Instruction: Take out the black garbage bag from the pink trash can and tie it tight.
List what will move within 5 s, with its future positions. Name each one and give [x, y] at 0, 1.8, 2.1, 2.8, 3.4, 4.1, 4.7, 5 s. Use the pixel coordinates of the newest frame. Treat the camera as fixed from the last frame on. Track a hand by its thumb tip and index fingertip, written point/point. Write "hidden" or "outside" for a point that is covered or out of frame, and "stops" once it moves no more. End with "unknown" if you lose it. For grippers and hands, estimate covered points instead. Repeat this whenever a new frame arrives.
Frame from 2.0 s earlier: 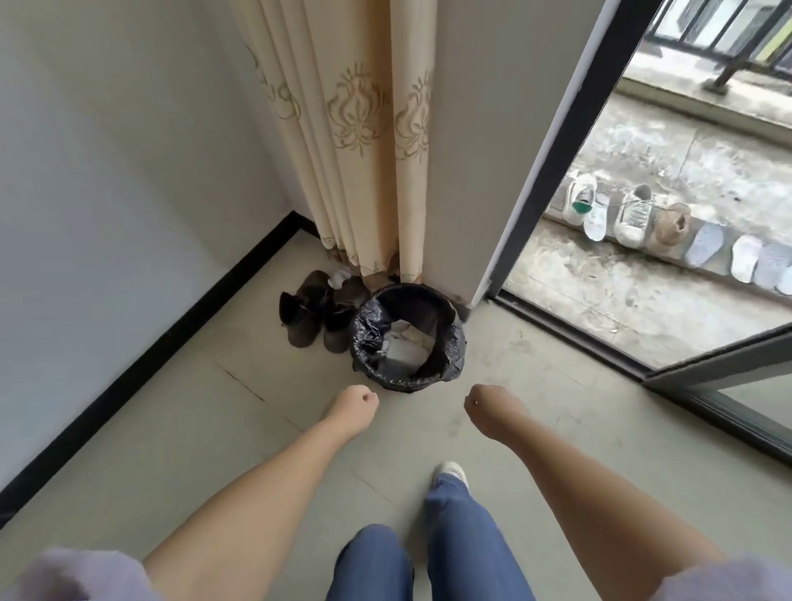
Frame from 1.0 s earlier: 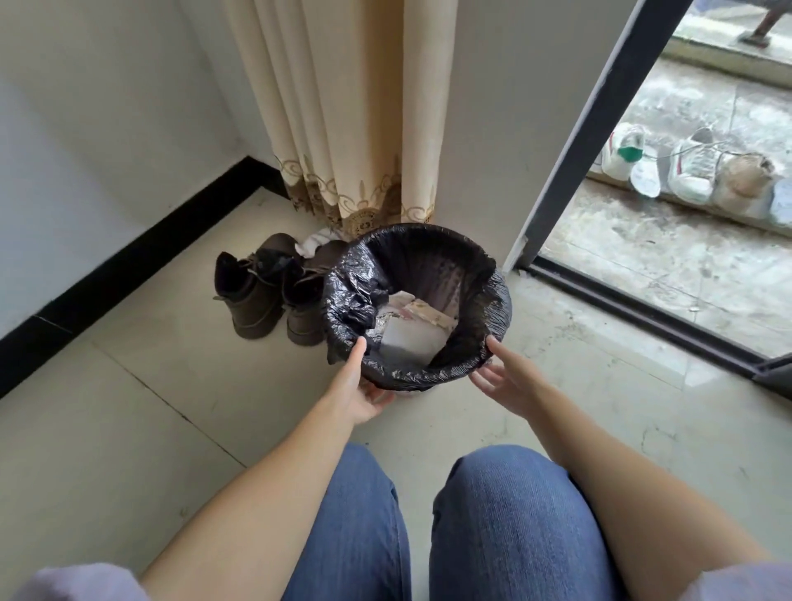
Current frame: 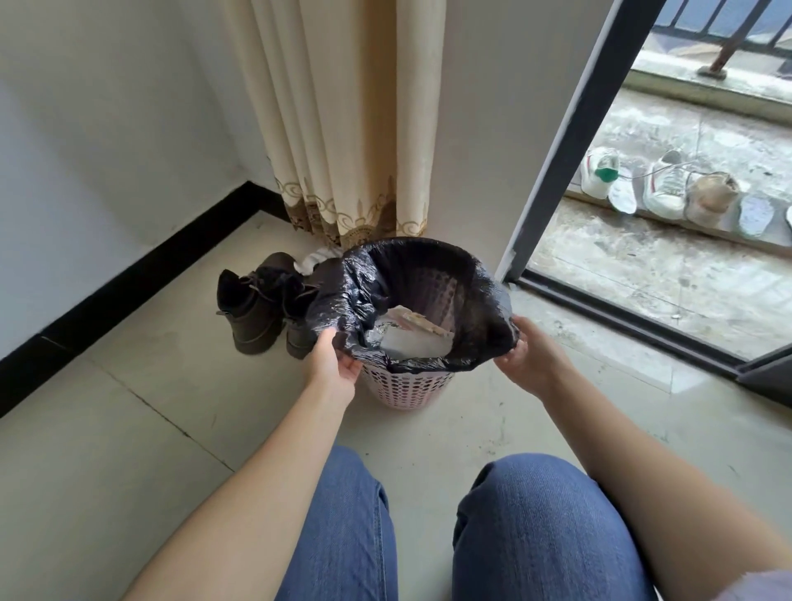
black garbage bag: [415, 306] [425, 293] [482, 214] [607, 394] [569, 416] [595, 404] [596, 431] [609, 459]
right hand: [502, 322]/[497, 322] [460, 248]/[450, 228] [562, 203]/[553, 179] [632, 352]/[605, 323] [580, 403]/[571, 390] [706, 323]/[701, 322] [658, 328]/[619, 346] [646, 367]/[619, 407]

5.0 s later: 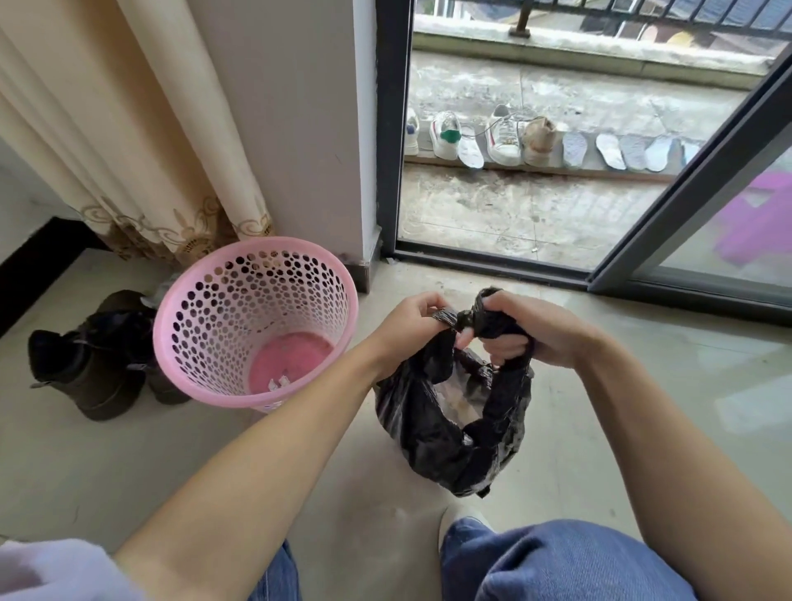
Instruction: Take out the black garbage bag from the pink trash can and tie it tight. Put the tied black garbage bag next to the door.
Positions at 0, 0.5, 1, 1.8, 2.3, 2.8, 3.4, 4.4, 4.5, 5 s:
black garbage bag: [455, 403] [447, 419] [439, 411] [449, 410] [440, 422] [441, 426] [435, 416] outside hidden hidden
left hand: [453, 324]/[451, 322] [439, 349]/[449, 345] [409, 333]/[402, 338] [346, 330]/[341, 333] [457, 333]/[460, 335] [460, 350]/[474, 321] [433, 347]/[434, 347] outside unknown
right hand: [477, 303]/[459, 349] [465, 355]/[453, 327] [493, 332]/[470, 327] [589, 447]/[582, 446] [521, 319]/[518, 326] [451, 352]/[467, 366] [478, 352]/[494, 359] outside unknown

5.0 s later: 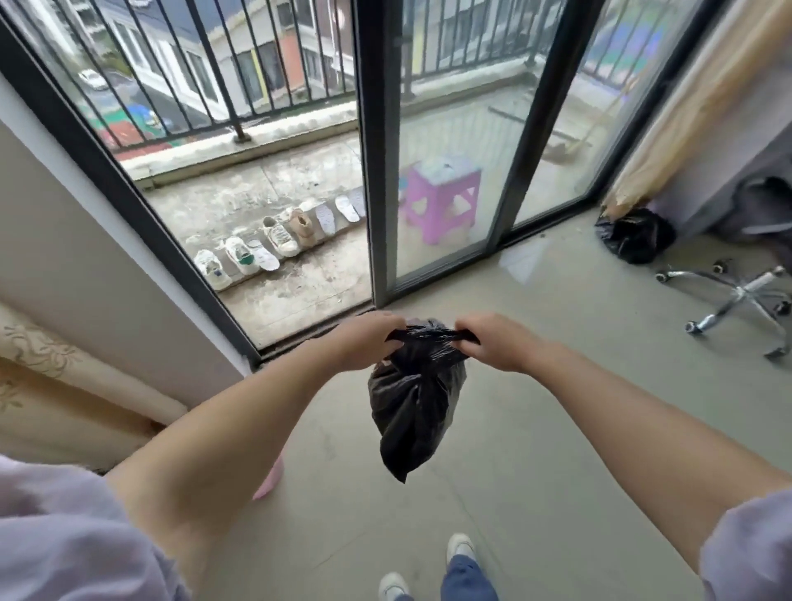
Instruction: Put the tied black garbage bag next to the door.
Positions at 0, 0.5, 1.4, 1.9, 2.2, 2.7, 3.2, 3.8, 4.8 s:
black garbage bag: [416, 397] [662, 478] outside outside outside hidden hidden hidden hidden
left hand: [401, 337]/[400, 336] [666, 411]/[662, 408] outside outside outside unknown
right hand: [456, 339]/[457, 337] [740, 459]/[760, 468] outside outside outside unknown

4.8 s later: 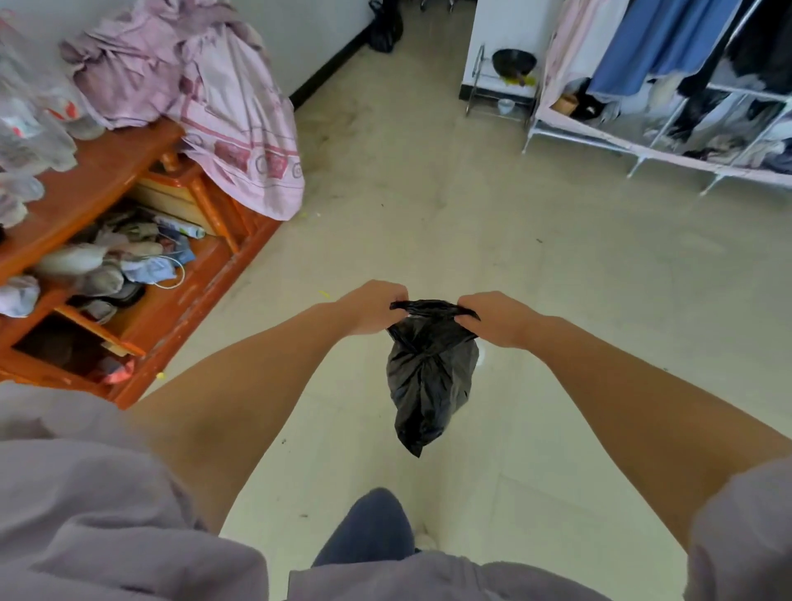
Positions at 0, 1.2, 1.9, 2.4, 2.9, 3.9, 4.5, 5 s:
black garbage bag: [431, 373] [491, 91] [462, 17] outside outside outside outside [369, 25]
left hand: [403, 307]/[399, 309] [472, 57]/[468, 63] outside outside outside outside outside outside
right hand: [457, 312]/[467, 321] [500, 56]/[507, 61] outside outside outside outside outside [373, 15]/[374, 18]

